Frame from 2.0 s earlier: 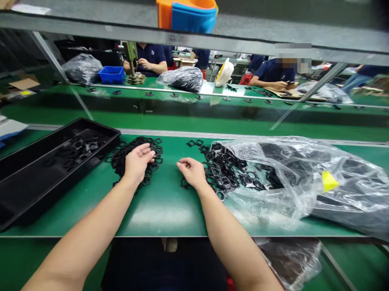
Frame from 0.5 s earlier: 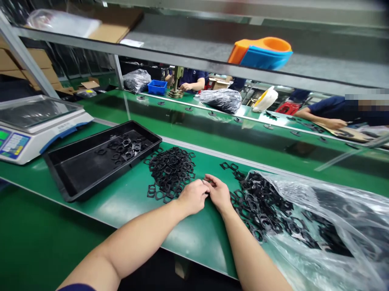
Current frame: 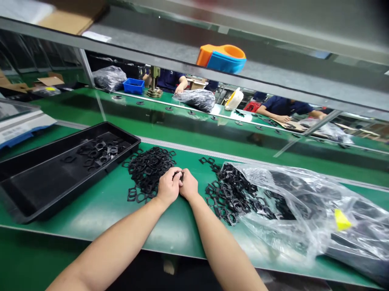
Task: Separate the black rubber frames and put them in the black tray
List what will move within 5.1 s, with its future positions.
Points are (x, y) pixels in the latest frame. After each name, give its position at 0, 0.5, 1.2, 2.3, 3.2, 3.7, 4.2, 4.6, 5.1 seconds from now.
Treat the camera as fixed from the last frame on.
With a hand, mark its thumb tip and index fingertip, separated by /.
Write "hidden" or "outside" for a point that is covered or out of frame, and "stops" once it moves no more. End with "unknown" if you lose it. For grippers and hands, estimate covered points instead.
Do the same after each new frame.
black rubber frame: (179, 175) (178, 173) hidden (185, 175) stops
right hand: (178, 179)/(177, 177) (176, 178)/(176, 180) (188, 171)/(189, 170) (186, 175)/(186, 170) stops

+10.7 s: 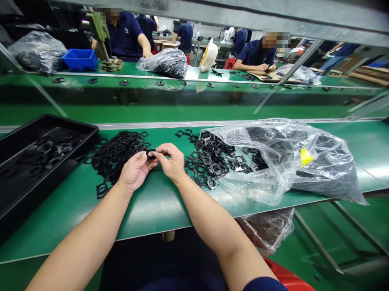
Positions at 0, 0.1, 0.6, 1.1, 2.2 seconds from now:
left hand: (149, 154)/(148, 156) (149, 155)/(149, 156) (147, 150)/(152, 153) (152, 155)/(153, 150) (152, 158)/(156, 153)

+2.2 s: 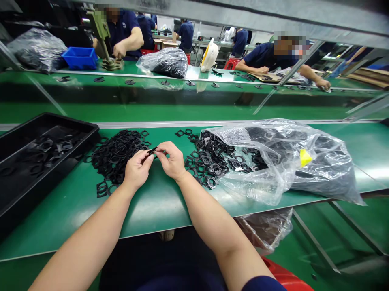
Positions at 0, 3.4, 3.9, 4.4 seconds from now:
black rubber frame: (152, 151) (154, 154) (100, 132) hidden
right hand: (157, 151)/(156, 153) (156, 159)/(159, 153) (161, 150)/(161, 149) (160, 153)/(159, 152)

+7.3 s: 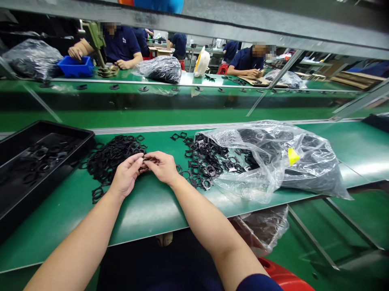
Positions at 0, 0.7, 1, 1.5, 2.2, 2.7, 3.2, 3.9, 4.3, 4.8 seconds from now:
left hand: (142, 159)/(144, 154) (141, 158)/(137, 152) (142, 159)/(137, 155) (137, 157)/(135, 153) (141, 159)/(138, 158) (140, 158)/(136, 157) (140, 158)/(137, 156) (140, 159)/(139, 158) stops
right hand: (146, 161)/(142, 156) (147, 158)/(150, 155) (147, 157)/(148, 158) (147, 158)/(148, 160) (144, 161)/(145, 162) (144, 161)/(145, 161) (144, 161)/(147, 161) (144, 161)/(148, 162) stops

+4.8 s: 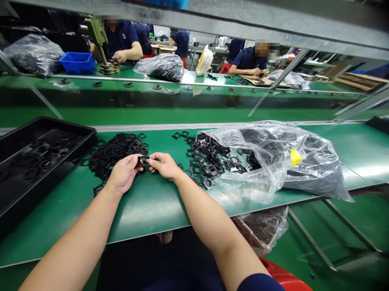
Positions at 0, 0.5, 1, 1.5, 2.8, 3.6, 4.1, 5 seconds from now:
left hand: (140, 156)/(142, 156) (142, 158)/(141, 150) (144, 158)/(148, 158) (144, 159)/(149, 162) (145, 159)/(150, 156) (144, 160)/(147, 155) (144, 160)/(149, 160) (147, 161)/(146, 154)
right hand: (144, 161)/(149, 162) (146, 159)/(149, 161) (150, 154)/(151, 158) (147, 159)/(148, 159) (152, 153)/(153, 151) (148, 157)/(150, 158) (150, 154)/(148, 152) (149, 156)/(147, 155)

